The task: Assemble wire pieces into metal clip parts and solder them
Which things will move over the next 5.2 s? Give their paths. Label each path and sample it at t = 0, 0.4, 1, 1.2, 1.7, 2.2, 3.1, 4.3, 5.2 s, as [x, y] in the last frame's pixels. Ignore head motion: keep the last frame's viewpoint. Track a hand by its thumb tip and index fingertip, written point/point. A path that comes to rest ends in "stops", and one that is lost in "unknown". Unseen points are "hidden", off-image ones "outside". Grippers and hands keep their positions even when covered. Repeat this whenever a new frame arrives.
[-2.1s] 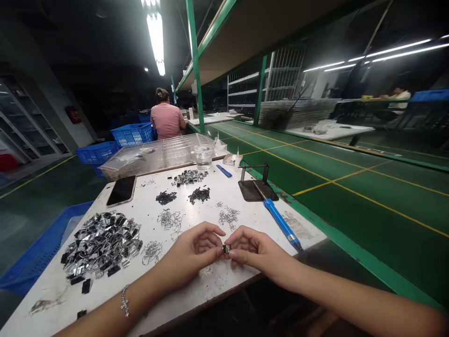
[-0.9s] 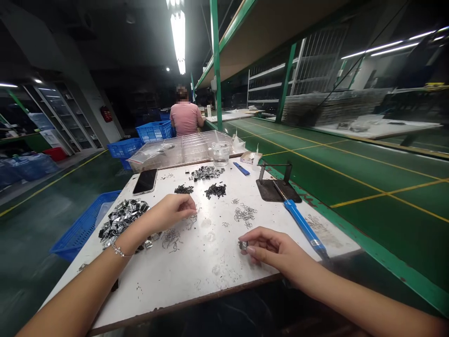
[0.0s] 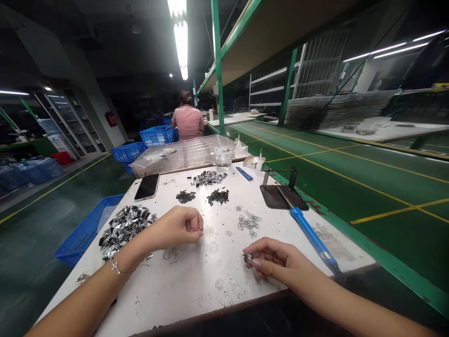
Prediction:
thin wire piece: [202, 231] [225, 249] [242, 258] hidden hidden hidden hidden hidden hidden
left hand: [203, 234]/[191, 234] [229, 248]/[226, 244] [245, 256]/[244, 253] [245, 259]/[243, 257] [241, 260]/[242, 257] [240, 261]/[241, 256] [245, 259]/[240, 251] [247, 254]/[246, 254] [244, 260]/[246, 249]
right hand: [252, 260]/[246, 253] [249, 258]/[245, 252] [247, 266]/[245, 263] [247, 265]/[244, 264] [247, 266]/[244, 265] [248, 265]/[246, 267] [248, 259]/[251, 261] [250, 255]/[253, 256] [249, 260]/[249, 262]

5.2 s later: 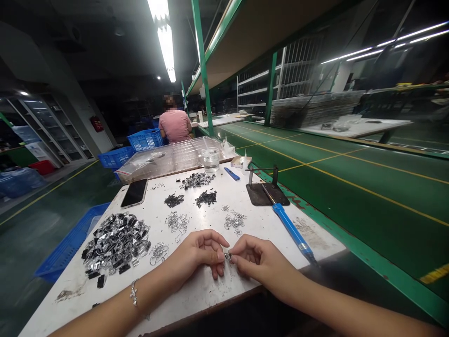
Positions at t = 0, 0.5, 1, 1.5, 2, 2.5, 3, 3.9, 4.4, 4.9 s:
blue soldering iron: [284, 219] [284, 219] [284, 219] [284, 219] [284, 219] [328, 214] [320, 253] [323, 253] [294, 218] [287, 216]
small metal clip: [228, 256] [228, 257] [230, 252] [232, 255] [213, 227] [211, 227] [212, 230] [214, 231] [210, 234] [202, 200]
left hand: [226, 258]/[229, 247] [229, 259]/[228, 249] [232, 256]/[230, 249] [228, 259]/[230, 255] [213, 232]/[214, 227] [210, 229]/[212, 234] [211, 231]/[210, 239] [213, 232]/[214, 233] [210, 239]/[209, 232] [203, 202]/[202, 198]
right hand: [230, 258]/[232, 259] [231, 260]/[233, 262] [231, 255]/[237, 254] [230, 252]/[239, 254] [292, 222]/[278, 225] [315, 222]/[311, 204] [300, 236]/[329, 256] [304, 238]/[329, 258] [282, 213]/[288, 217] [299, 208]/[280, 210]

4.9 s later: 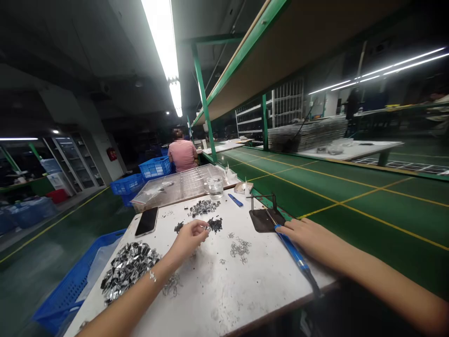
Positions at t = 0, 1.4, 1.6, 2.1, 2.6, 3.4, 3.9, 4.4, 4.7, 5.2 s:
small metal clip: hidden hidden [148, 230] [226, 269] [222, 270] [224, 275] [224, 274] [224, 276] [223, 273] [224, 270]
left hand: [210, 229]/[209, 226] [145, 241]/[139, 245] [152, 229]/[149, 232] [219, 271]/[215, 279] [177, 231]/[180, 231] [180, 238]/[181, 241] [180, 237]/[181, 238] [178, 236]/[178, 240] [175, 234]/[175, 239] [184, 226]/[188, 226]
right hand: [296, 233]/[280, 236] [218, 292]/[221, 302] [220, 279]/[221, 287] [227, 261]/[223, 265] [222, 267]/[220, 264] [224, 274]/[223, 268] [225, 277]/[224, 269] [223, 275]/[222, 270] [222, 270]/[220, 267] [221, 269]/[222, 261]

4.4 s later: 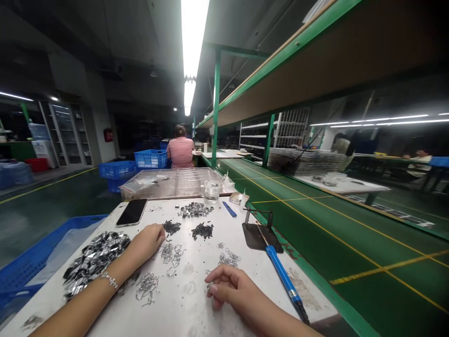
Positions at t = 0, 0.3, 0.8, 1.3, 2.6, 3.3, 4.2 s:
small metal clip: [210, 290] [209, 287] [211, 283] [207, 282] [211, 279] [210, 285] [211, 287]
small black plastic piece: hidden hidden [175, 228] [203, 276] hidden hidden hidden
left hand: [163, 235]/[162, 239] [160, 232]/[160, 237] [175, 225]/[178, 226] [202, 276]/[206, 276] [209, 281]/[209, 281] [212, 286]/[207, 283] [217, 289]/[206, 293]
right hand: [210, 290]/[208, 283] [209, 284]/[207, 279] [209, 282]/[210, 272] [209, 289]/[208, 279] [213, 284]/[210, 273] [212, 286]/[210, 281] [213, 296]/[206, 290]

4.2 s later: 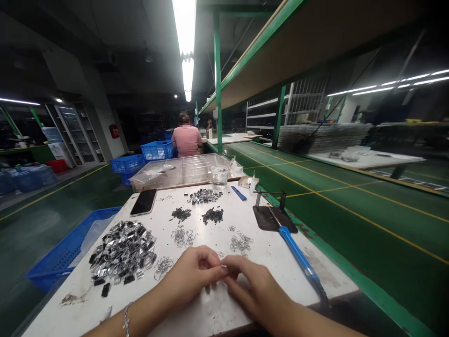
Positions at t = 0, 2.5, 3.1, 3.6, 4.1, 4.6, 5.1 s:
blue soldering iron: [293, 245] [303, 297] [309, 307] [315, 283] [319, 269] [291, 248] [292, 247]
small metal clip: [224, 268] [206, 244] [207, 245] [209, 247] [206, 232] [212, 237] [221, 254]
left hand: [230, 270]/[220, 273] [204, 243]/[206, 249] [206, 245]/[206, 249] [208, 249]/[208, 252] [204, 235]/[205, 228] [211, 239]/[214, 236] [245, 301]/[240, 280]
right hand: [226, 276]/[220, 270] [317, 297]/[300, 297] [311, 311]/[307, 317] unknown

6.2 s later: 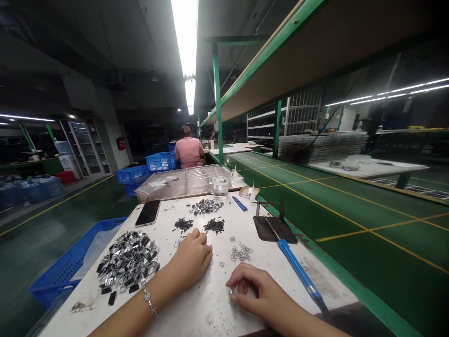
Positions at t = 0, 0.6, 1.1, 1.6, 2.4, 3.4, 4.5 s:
small metal clip: [232, 290] [232, 287] [233, 273] [233, 275] [234, 280] [237, 286] [213, 253]
left hand: [215, 251]/[211, 259] [213, 265]/[208, 266] [229, 264]/[224, 266] [233, 269]/[233, 271] [236, 273]/[228, 276] [234, 291]/[232, 295] [210, 257]/[212, 259]
right hand: [232, 299]/[229, 289] [230, 295]/[227, 285] [235, 280]/[228, 267] [235, 285]/[234, 273] [235, 286]/[236, 280] [241, 286]/[245, 286] unknown

